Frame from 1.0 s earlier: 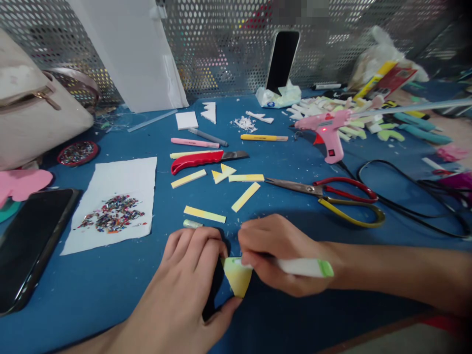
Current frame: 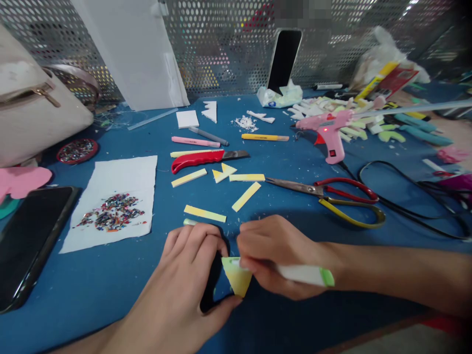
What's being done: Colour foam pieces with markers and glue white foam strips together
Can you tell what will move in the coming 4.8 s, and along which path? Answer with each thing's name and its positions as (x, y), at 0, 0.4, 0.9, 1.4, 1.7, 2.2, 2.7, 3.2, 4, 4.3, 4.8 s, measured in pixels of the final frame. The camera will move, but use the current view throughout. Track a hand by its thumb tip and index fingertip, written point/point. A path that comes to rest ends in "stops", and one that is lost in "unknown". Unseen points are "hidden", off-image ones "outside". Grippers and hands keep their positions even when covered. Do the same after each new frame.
white marker with green end: (285, 271) (287, 280) (288, 276) (288, 275) (286, 258) (293, 231) (296, 231) (277, 247) (277, 252) (275, 251) (272, 254)
large yellow-green foam triangle: (237, 273) (236, 274) (236, 274) (237, 274) (238, 273) (239, 273) (234, 276) (220, 273) (220, 270) stops
left hand: (225, 285)/(226, 257) (225, 285)/(226, 257) (225, 287)/(225, 257) (225, 285)/(227, 257) (224, 284)/(225, 259) (205, 286)/(235, 250) (215, 283)/(240, 259) (223, 307)/(220, 246) (226, 291)/(220, 256) stops
right hand: (245, 264)/(262, 270) (245, 265)/(262, 272) (248, 263)/(261, 270) (248, 263)/(261, 270) (249, 257)/(261, 266) (261, 213)/(264, 242) (263, 213)/(264, 241) (244, 248)/(249, 256) (238, 263)/(254, 264) (239, 265)/(254, 266) (239, 273)/(253, 269)

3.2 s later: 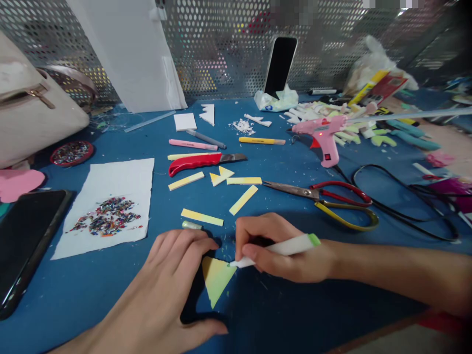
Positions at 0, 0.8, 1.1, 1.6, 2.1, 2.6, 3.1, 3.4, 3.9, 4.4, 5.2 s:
white marker with green end: (274, 252) (274, 256) (272, 256) (269, 258) (274, 263) (269, 256) (272, 256) (270, 248) (272, 248) (270, 241) (270, 242)
left hand: (221, 313)/(217, 251) (223, 296)/(217, 261) (226, 299)/(217, 261) (223, 297)/(217, 259) (224, 297)/(215, 260) (225, 297)/(216, 260) stops
right hand: (242, 253)/(246, 261) (236, 268)/(251, 269) (236, 270)/(251, 270) (236, 278)/(250, 273) (236, 288)/(246, 279) (235, 282)/(249, 274) (236, 268)/(253, 266) (237, 262)/(258, 262) (236, 258)/(256, 258) stops

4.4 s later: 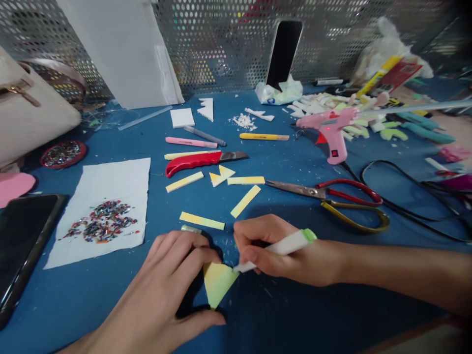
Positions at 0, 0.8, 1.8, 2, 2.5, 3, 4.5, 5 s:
white marker with green end: (276, 251) (275, 251) (284, 251) (284, 250) (286, 254) (284, 249) (281, 287) (282, 276)
large yellow-green foam triangle: (218, 281) (218, 281) (208, 262) (208, 261) (208, 263) (213, 265) (214, 269) (213, 269)
left hand: (228, 310)/(217, 265) (230, 310)/(219, 264) (188, 264)/(209, 225) (190, 264)/(205, 220) (188, 266)/(201, 216) (194, 270)/(200, 212) (196, 271)/(212, 225) (198, 271)/(213, 226)
right hand: (238, 265)/(261, 266) (240, 269)/(262, 270) (247, 263)/(267, 273) (247, 265)/(262, 272) (254, 272)/(250, 270) (251, 262)/(243, 259) (249, 276)/(248, 284) (256, 281)/(243, 274)

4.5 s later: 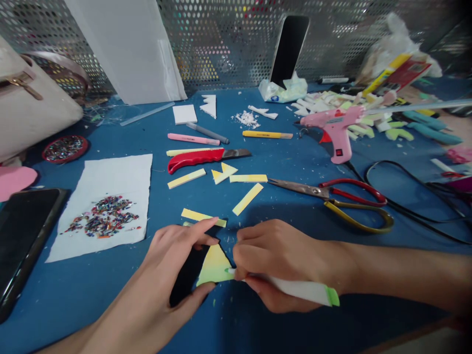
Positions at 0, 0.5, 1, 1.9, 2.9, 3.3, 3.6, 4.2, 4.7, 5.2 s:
white marker with green end: (284, 285) (284, 275) (282, 283) (283, 292) (288, 272) (277, 273) (280, 274) (280, 272) (273, 263) (277, 269)
large yellow-green foam triangle: (215, 266) (215, 266) (214, 267) (214, 267) (221, 272) (221, 276) (222, 275) (222, 275) (222, 277) (223, 279)
left hand: (197, 268)/(215, 222) (200, 268)/(216, 224) (199, 267)/(216, 223) (200, 269)/(217, 223) (203, 268)/(224, 228) (203, 269)/(221, 226) (204, 269)/(222, 227) (205, 271)/(221, 230) stops
right hand: (251, 274)/(250, 282) (258, 278)/(245, 271) (251, 277)/(244, 276) (250, 283)/(242, 293) (249, 285)/(257, 285) (241, 284)/(256, 283) (241, 288)/(259, 285) (243, 293)/(261, 286) (241, 284)/(262, 282) (239, 281)/(265, 287)

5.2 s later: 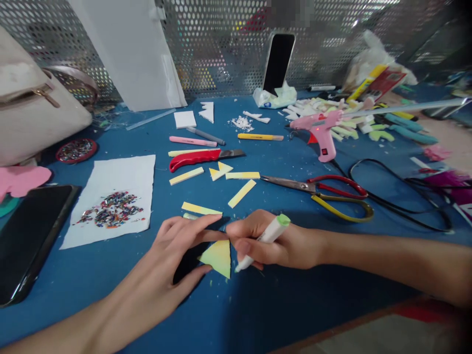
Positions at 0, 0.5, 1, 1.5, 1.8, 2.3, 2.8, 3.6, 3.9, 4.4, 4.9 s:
white marker with green end: (263, 243) (273, 223) (277, 217) (273, 218) (273, 219) (274, 228) (275, 233) (277, 227) (273, 226) (270, 239) (268, 238)
large yellow-green foam triangle: (218, 257) (214, 251) (173, 198) (167, 194) (163, 189) (164, 197) stops
yellow foam strip: (186, 176) (186, 176) (186, 176) (186, 176) (186, 176) (186, 176) (187, 176) (218, 250) (218, 251) (221, 244) (222, 245)
left hand: (204, 254)/(217, 218) (205, 257)/(219, 220) (172, 205)/(175, 168) (167, 196)/(170, 169) (161, 189)/(166, 163) (169, 190)/(170, 167) (188, 181)/(187, 164) (204, 267)/(217, 241) (206, 272)/(215, 252) (199, 287)/(221, 256) (197, 290)/(216, 257)
right hand: (231, 251)/(254, 260) (252, 212)/(255, 245) (253, 205)/(256, 234) (249, 209)/(254, 235) (247, 214)/(255, 236) (245, 221)/(253, 240) (245, 228)/(256, 247) (246, 222)/(242, 223) (242, 227)/(241, 232) (242, 250)/(237, 246) (241, 247)/(234, 245)

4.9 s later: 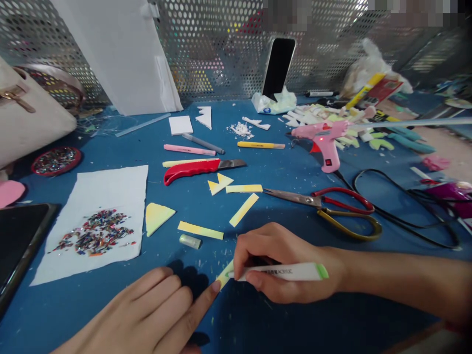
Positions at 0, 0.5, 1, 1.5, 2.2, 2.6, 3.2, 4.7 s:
white marker with green end: (279, 273) (278, 275) (275, 266) (272, 266) (274, 265) (273, 261) (274, 259) (275, 253)
left hand: (197, 341)/(217, 291) (194, 342)/(217, 297) (196, 320)/(219, 291) (191, 317)/(218, 293) (184, 316)/(217, 294) (183, 314)/(218, 293) (180, 316)/(220, 293) (179, 311)/(218, 291)
right hand: (248, 285)/(239, 280) (246, 286)/(239, 282) (242, 282)/(249, 282) (242, 282)/(251, 281) (245, 281)/(255, 277) (244, 278)/(258, 277) (244, 273)/(259, 275) (244, 262)/(259, 268)

